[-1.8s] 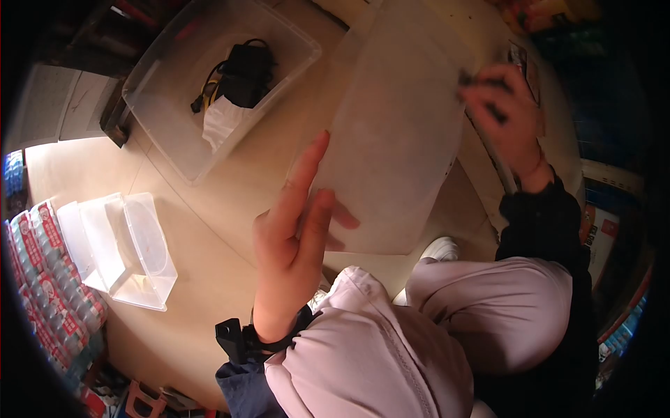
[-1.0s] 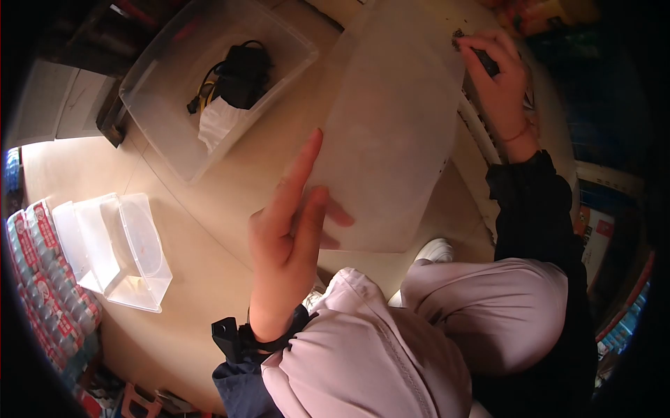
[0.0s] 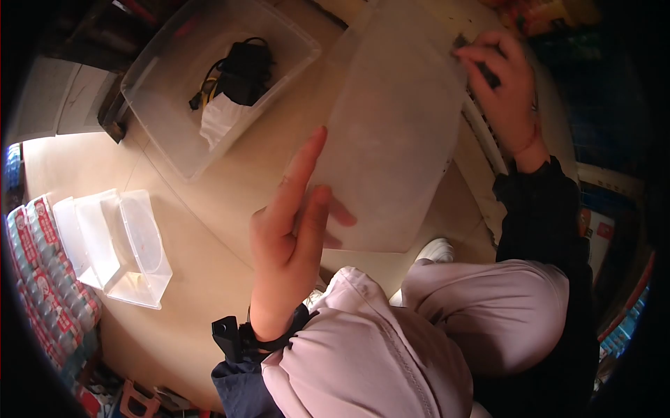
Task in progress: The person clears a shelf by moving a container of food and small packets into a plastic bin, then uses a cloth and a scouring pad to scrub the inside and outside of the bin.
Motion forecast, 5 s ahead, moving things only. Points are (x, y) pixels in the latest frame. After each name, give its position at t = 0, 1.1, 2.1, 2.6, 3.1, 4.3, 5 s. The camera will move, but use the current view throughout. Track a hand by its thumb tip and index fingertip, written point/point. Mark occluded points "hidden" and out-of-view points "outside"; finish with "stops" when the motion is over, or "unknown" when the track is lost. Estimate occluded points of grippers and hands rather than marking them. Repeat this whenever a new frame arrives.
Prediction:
translucent plastic bin with black writing: (383, 127) (384, 130) (383, 129) (381, 131) (380, 129) (376, 152) (372, 178)
steel wool scouring pad: (481, 65) (484, 60) (483, 72) (403, 95) (375, 187) (378, 116) (359, 131)
left hand: (319, 187)/(308, 135) (323, 187)/(312, 134) (320, 186)/(309, 133) (322, 186)/(309, 134) (327, 190)/(314, 133) (306, 189)/(310, 136) (301, 192)/(308, 136)
right hand: (468, 65)/(461, 55) (478, 57)/(475, 46) (470, 74)/(469, 66) (407, 128)/(401, 122) (397, 183)/(381, 176) (374, 138)/(367, 125) (365, 162)/(360, 146)

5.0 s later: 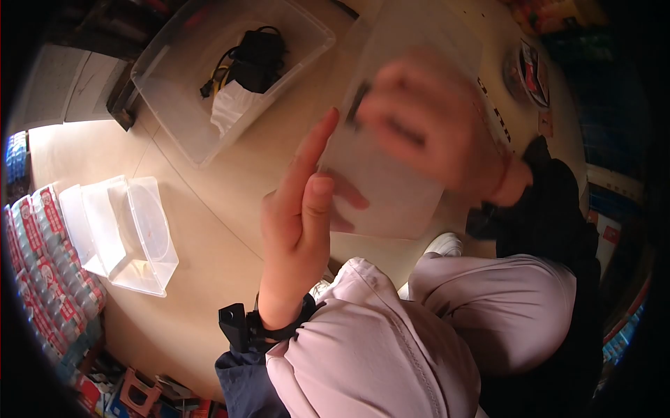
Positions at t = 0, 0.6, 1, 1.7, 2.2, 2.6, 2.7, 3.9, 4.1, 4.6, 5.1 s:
translucent plastic bin with black writing: (389, 162) (398, 108) (395, 107) (394, 123) stops
steel wool scouring pad: (377, 115) (329, 181) (340, 185) (421, 93) (379, 176) (377, 211) (379, 219) (405, 148) (386, 229) (412, 163) (433, 156)
left hand: (319, 172)/(324, 120) (302, 191)/(316, 117) (302, 186)/(326, 119) (301, 177)/(327, 122) (307, 178)/(325, 119) (309, 180)/(328, 123) (306, 180)/(328, 123) (340, 168)/(325, 120) stops
right hand: (382, 147)/(377, 130) (360, 200)/(351, 190) (381, 196)/(377, 184) (417, 122)/(415, 108) (402, 180)/(397, 174) (407, 217)/(397, 208) (412, 211)/(402, 205) (426, 185)/(418, 177) (418, 225)/(398, 227) (434, 180)/(424, 173) (446, 180)/(433, 172)

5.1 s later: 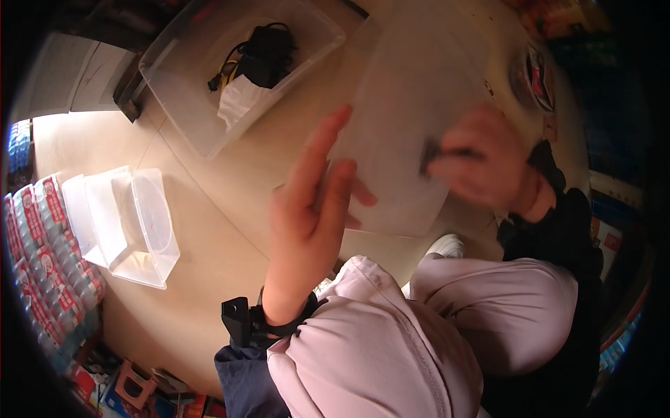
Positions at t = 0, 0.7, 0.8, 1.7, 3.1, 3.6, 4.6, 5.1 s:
steel wool scouring pad: (440, 155) (435, 142) (414, 214) (428, 196) (430, 207) (443, 178) (435, 219) (443, 193)
right hand: (452, 179)/(440, 170) (450, 158)/(445, 150) (436, 225)/(427, 225) (448, 206)/(443, 199) (449, 211)/(438, 213) (459, 194)/(447, 189) (451, 211)/(439, 212) (453, 202)/(445, 210)

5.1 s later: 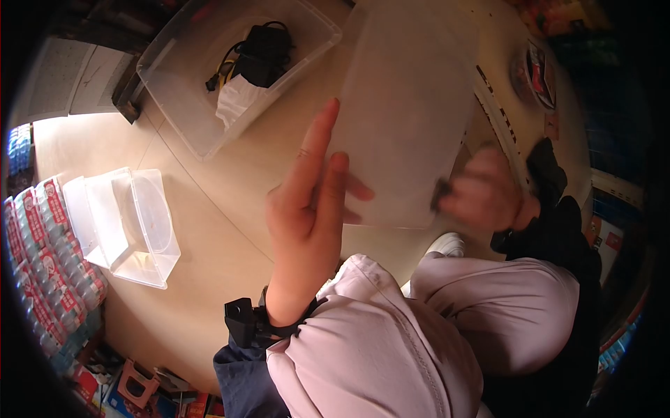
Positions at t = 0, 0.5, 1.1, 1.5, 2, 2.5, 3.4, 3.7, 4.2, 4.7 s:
translucent plastic bin with black writing: (396, 113) (395, 111) (395, 110) (395, 110) (388, 116) (388, 136) (368, 160) (353, 165) (382, 125) (386, 127)
steel wool scouring pad: (442, 192) (463, 132) (464, 131) (465, 142) (452, 178) (486, 179) (470, 131) (469, 104) (395, 150) (405, 63)
left hand: (338, 160)/(330, 108) (336, 157)/(324, 105) (337, 160)/(326, 107) (337, 160)/(329, 108) (345, 236)/(317, 156) (308, 214)/(320, 208) (295, 161)/(277, 93) (269, 226)/(266, 180) (325, 183)/(329, 149) (325, 187)/(328, 149)
right hand: (452, 201)/(443, 210) (461, 154)/(454, 149) (476, 135)/(468, 127) (470, 158)/(460, 152) (454, 185)/(443, 185) (472, 189)/(477, 187) (465, 136)/(463, 123) (459, 112)/(456, 96) (417, 171)/(396, 165) (421, 110)/(405, 93)

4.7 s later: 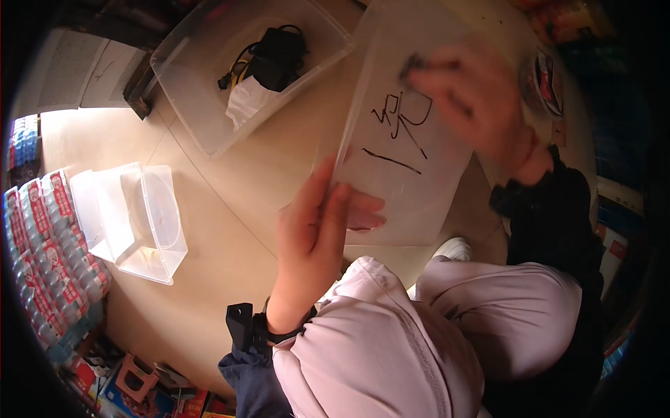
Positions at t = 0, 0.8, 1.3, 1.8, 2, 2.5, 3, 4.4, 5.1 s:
translucent plastic bin with black writing: (400, 131) (401, 128) (404, 124) (398, 123) (401, 125) (386, 111) (395, 80) (400, 123) (387, 111)
steel wool scouring pad: (419, 69) (415, 67) (376, 184) (373, 175) (400, 70) (371, 161) (389, 156) (433, 84) (363, 159)
left hand: (340, 186)/(343, 150) (345, 187)/(344, 147) (365, 220)/(340, 149) (354, 215)/(329, 153) (357, 211)/(336, 146) (354, 212)/(338, 145) (352, 211)/(337, 145) stops
right hand: (433, 115)/(418, 98) (430, 110)/(407, 91) (412, 192)/(391, 185) (411, 186)/(383, 182) (420, 103)/(410, 91) (396, 171)/(391, 166) (388, 155)/(382, 148) (419, 94)/(423, 79) (386, 161)/(390, 155)

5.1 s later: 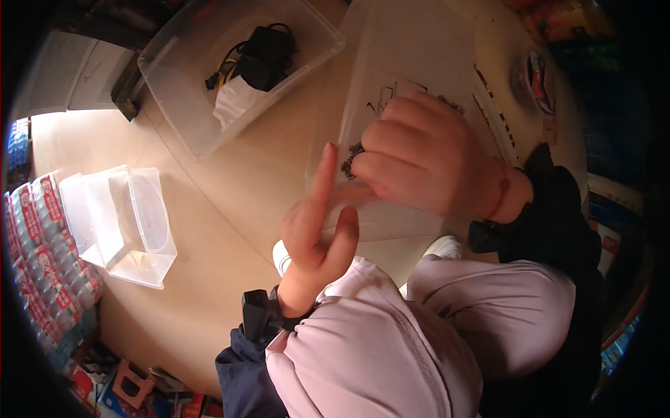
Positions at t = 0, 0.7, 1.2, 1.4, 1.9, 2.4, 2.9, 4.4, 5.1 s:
translucent plastic bin with black writing: (379, 110) (388, 143) (385, 117) (385, 154) (384, 157) (391, 165) (392, 169) (386, 144) (385, 106)
steel wool scouring pad: (354, 160) (388, 110) (360, 161) (380, 110) (386, 113) (395, 121) (407, 140) (402, 122) (385, 124)
right hand: (377, 161)/(382, 155) (393, 120)/(382, 106) (387, 182)/(369, 168) (402, 153)/(369, 130) (403, 157)/(385, 136) (417, 154)/(395, 137) (410, 153)/(392, 120) (417, 153)/(392, 125) (401, 161)/(379, 140)

